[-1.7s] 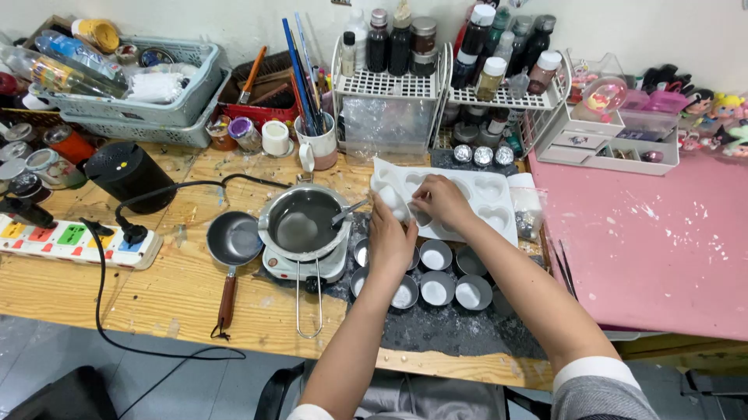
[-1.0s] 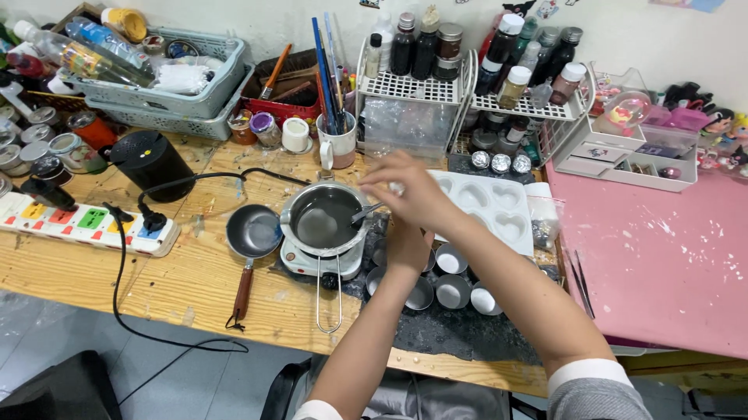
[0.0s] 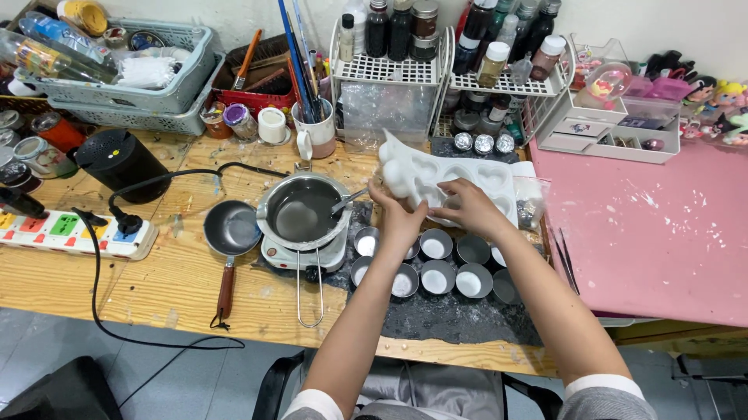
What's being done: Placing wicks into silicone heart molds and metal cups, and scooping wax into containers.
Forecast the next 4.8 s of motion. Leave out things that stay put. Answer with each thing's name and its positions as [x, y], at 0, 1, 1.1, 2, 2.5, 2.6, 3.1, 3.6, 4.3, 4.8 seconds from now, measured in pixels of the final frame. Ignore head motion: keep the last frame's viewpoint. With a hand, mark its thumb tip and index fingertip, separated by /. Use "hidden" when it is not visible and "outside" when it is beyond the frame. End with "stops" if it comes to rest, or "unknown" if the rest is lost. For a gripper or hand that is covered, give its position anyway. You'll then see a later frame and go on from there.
translucent gray wax piece: [430, 198] [430, 198] [430, 198] [450, 198] [450, 200] [451, 201] [443, 189] [439, 190] stops
left hand: [425, 202]/[368, 180] [416, 199]/[385, 176] [414, 198]/[386, 179] [436, 188]/[402, 172] [422, 188]/[406, 179] [421, 187]/[406, 179] [414, 185]/[410, 179] [412, 185]/[408, 179] [407, 188]/[411, 185] [405, 188]/[406, 184]
right hand: [430, 215]/[439, 187] [428, 213]/[438, 184] [428, 212]/[439, 184] [431, 212]/[443, 179] [430, 216]/[446, 180] [431, 216]/[445, 181] [428, 210]/[427, 192] [430, 201]/[429, 194] [429, 205]/[427, 199] [428, 208]/[426, 199]

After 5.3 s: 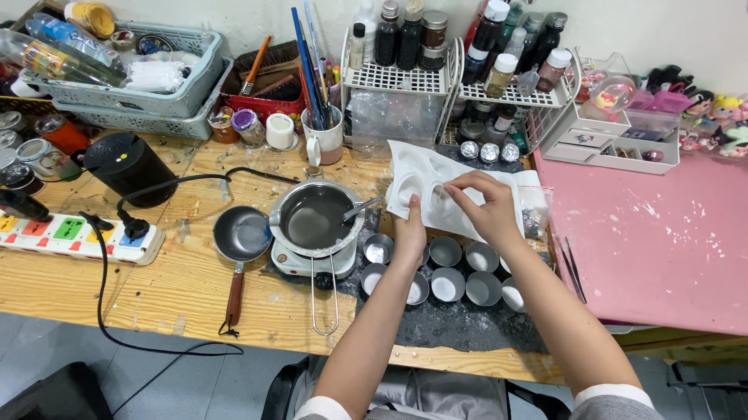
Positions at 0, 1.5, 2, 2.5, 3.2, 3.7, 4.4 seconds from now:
translucent gray wax piece: [442, 196] [453, 193] [453, 196] [457, 196] [486, 180] [498, 206] [473, 231]
left hand: [414, 197]/[410, 190] [439, 196]/[434, 198] [434, 197]/[434, 195] [434, 196]/[422, 185] [432, 201]/[411, 178] [448, 208]/[454, 197] [480, 226]/[476, 221]
right hand: [448, 195]/[446, 189] [456, 182]/[457, 180] [454, 181]/[456, 177] [462, 205]/[451, 186] [495, 181]/[498, 177] [510, 208]/[510, 201] [485, 238]/[481, 229]

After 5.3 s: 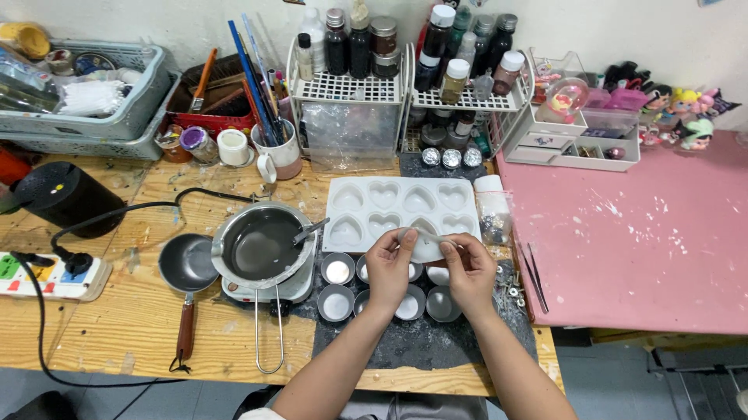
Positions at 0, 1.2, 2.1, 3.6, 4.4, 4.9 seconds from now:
left hand: [412, 235]/[417, 234] [423, 247]/[423, 238] [429, 244]/[430, 227] [428, 253]/[429, 240] [422, 251]/[421, 245] [420, 246]/[421, 242]
right hand: [444, 245]/[442, 241] [435, 249]/[431, 241] [445, 239]/[446, 231] [435, 251]/[434, 239] stops

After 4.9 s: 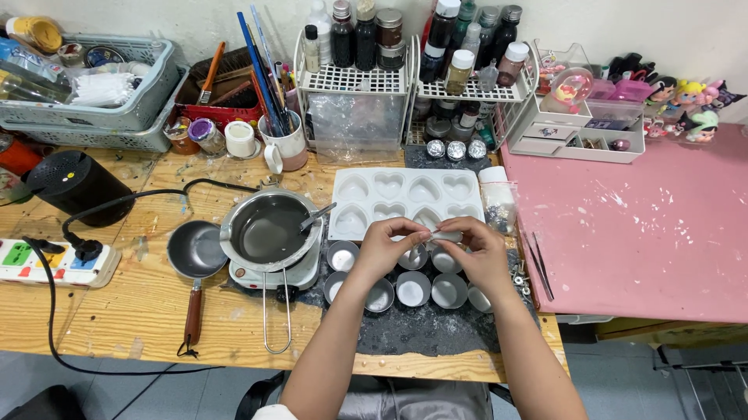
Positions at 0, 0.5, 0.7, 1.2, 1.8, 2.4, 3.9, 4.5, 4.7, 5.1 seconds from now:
translucent gray wax piece: [437, 237] [436, 237] [436, 232] [426, 233] [427, 233] [429, 229] [283, 224] stops
left hand: [425, 237]/[426, 233] [423, 230]/[422, 223] [416, 229]/[415, 219] [282, 243]/[278, 231] [381, 283]/[378, 263] [417, 243]/[419, 236] [390, 248]/[390, 232] [394, 242]/[393, 231] [389, 241]/[387, 226] [388, 227]/[398, 216]
right hand: [440, 243]/[443, 229] [441, 242]/[446, 227] [442, 241]/[448, 227] [437, 243]/[439, 231] [434, 247]/[437, 225] [435, 248]/[438, 226] [279, 223]/[278, 210] [265, 216]/[263, 209] [277, 214]/[270, 204] [390, 230]/[395, 208]

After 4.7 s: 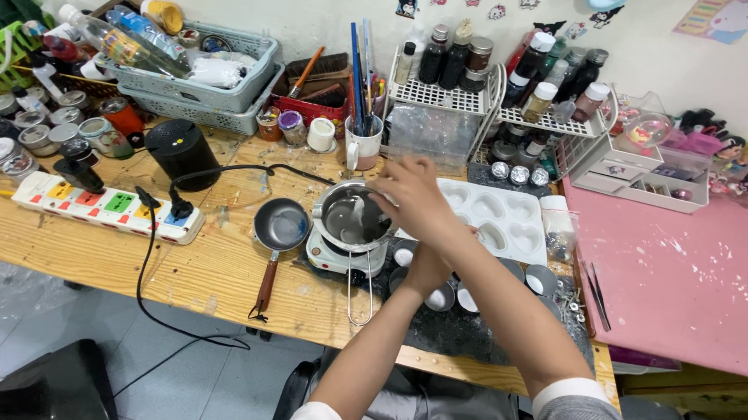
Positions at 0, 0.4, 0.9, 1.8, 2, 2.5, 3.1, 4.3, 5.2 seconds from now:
small metal wick tab: hidden [471, 230] [482, 235] [495, 236] [567, 246] [584, 309] hidden hidden hidden
left hand: [468, 243]/[467, 229] [464, 231]/[473, 223] [474, 237]/[481, 230] [480, 248]/[488, 232] [477, 248]/[480, 238] [473, 249]/[475, 242] [471, 252]/[473, 245] [468, 225]/[466, 229] [396, 211]/[392, 200]
right hand: [376, 198]/[372, 188] [479, 230]/[486, 211] [493, 243]/[493, 234] [505, 243]/[504, 238] [565, 253]/[570, 249] [591, 303]/[596, 305] [529, 246]/[553, 254] [539, 230]/[549, 229] [536, 228]/[545, 225]

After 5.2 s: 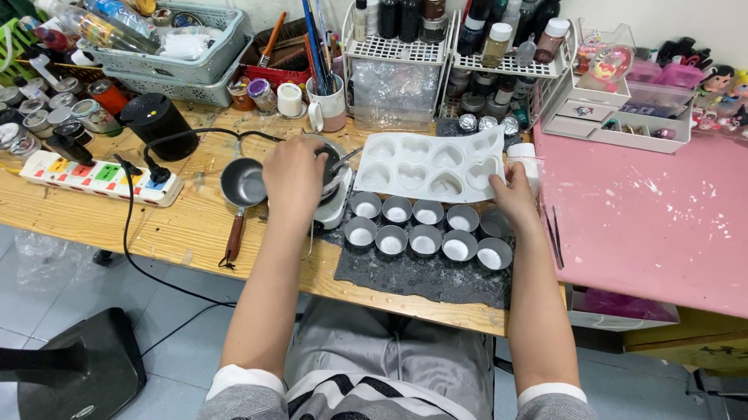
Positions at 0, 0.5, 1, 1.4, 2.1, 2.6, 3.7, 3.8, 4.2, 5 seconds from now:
left hand: [323, 157]/[319, 147] [401, 188]/[403, 186] [380, 173]/[381, 176] [378, 175]/[376, 177] [370, 180]/[367, 181] [401, 154]/[403, 151] [413, 204]/[421, 193] [429, 213]/[428, 211] [427, 202]/[422, 187] [437, 206]/[449, 161]
right hand: [491, 176]/[501, 173] [490, 179]/[499, 176] [486, 180]/[497, 177] [485, 181]/[496, 177] [485, 181]/[496, 177] [484, 181]/[495, 179] [484, 184]/[495, 178] [484, 187]/[497, 176] [487, 187]/[491, 169] [487, 188]/[488, 162]

